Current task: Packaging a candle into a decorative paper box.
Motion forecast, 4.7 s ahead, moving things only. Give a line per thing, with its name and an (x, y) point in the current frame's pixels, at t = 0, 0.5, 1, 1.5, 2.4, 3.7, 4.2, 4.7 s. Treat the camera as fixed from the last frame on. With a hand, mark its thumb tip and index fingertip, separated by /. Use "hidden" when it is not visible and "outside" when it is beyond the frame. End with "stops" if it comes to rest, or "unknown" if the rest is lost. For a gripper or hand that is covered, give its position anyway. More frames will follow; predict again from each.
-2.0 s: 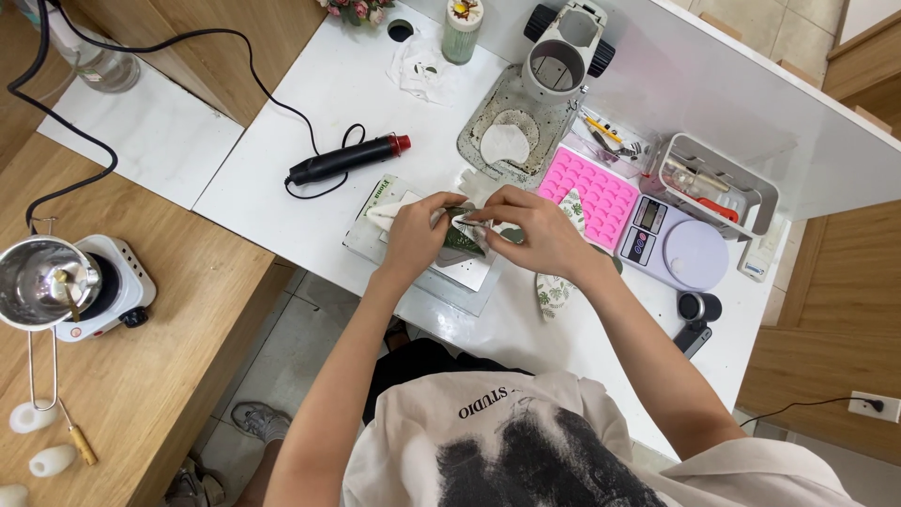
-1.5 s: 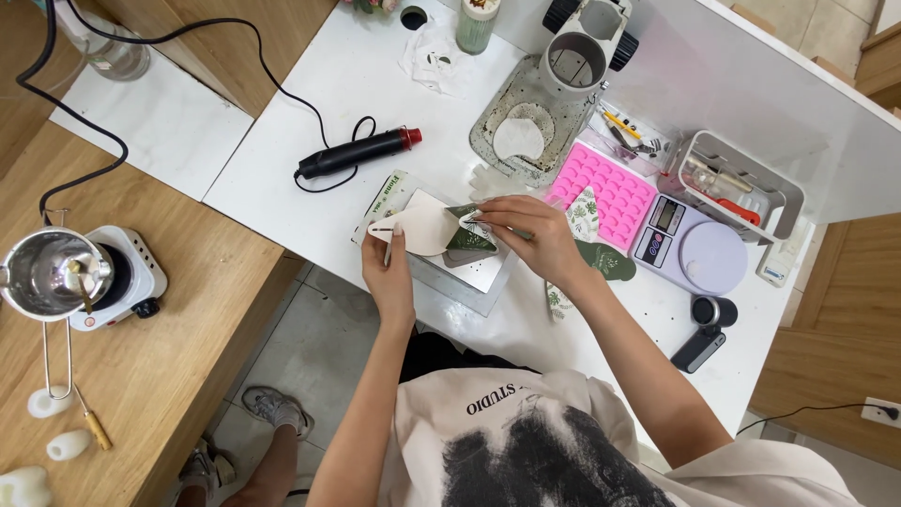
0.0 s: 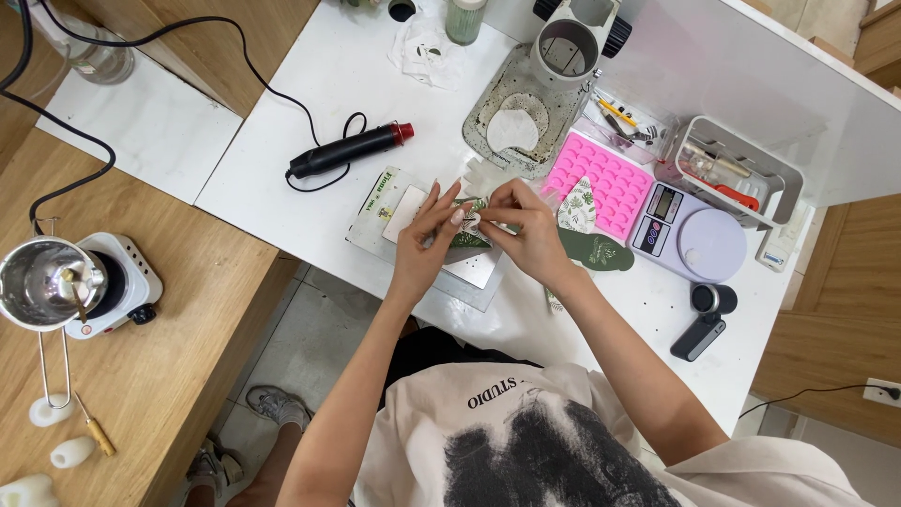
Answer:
green and white leaf-patterned paper gift box: (466, 228) (468, 228) (467, 228) (471, 223) (473, 219) (546, 269) (639, 322) (706, 314)
left hand: (467, 224)/(472, 207) (469, 225)/(470, 205) (474, 229)/(476, 204) (471, 225)/(474, 220) (474, 217)/(473, 222) (542, 226)/(529, 226) (639, 289)/(627, 280) (678, 252)/(673, 240)
right hand: (482, 228)/(479, 216) (493, 225)/(490, 214) (490, 227)/(491, 218) (509, 212)/(508, 213) (494, 207)/(495, 219) (542, 284)/(558, 227) (629, 346)/(651, 282) (696, 337)/(730, 276)

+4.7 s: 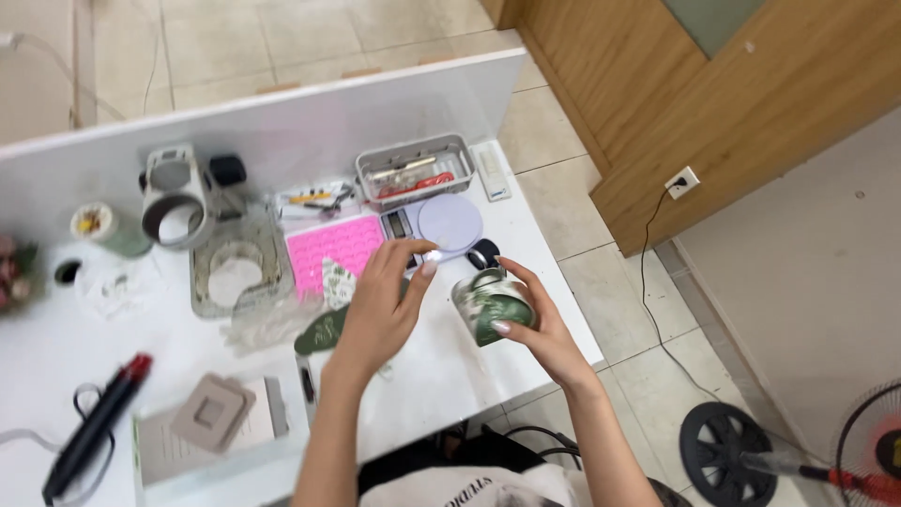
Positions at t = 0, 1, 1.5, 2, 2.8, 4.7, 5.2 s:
green and white leaf-patterned paper gift box: (493, 306) (667, 285) (777, 290) (754, 270) (662, 57) outside outside
left hand: (440, 274)/(435, 264) (682, 319)/(690, 256) (772, 319)/(794, 265) (746, 299)/(766, 246) (682, 140)/(669, 132) unknown
right hand: (492, 330)/(496, 265) (688, 292)/(652, 279) (779, 297)/(766, 284) (756, 285)/(749, 249) (676, 64)/(659, 43) outside outside

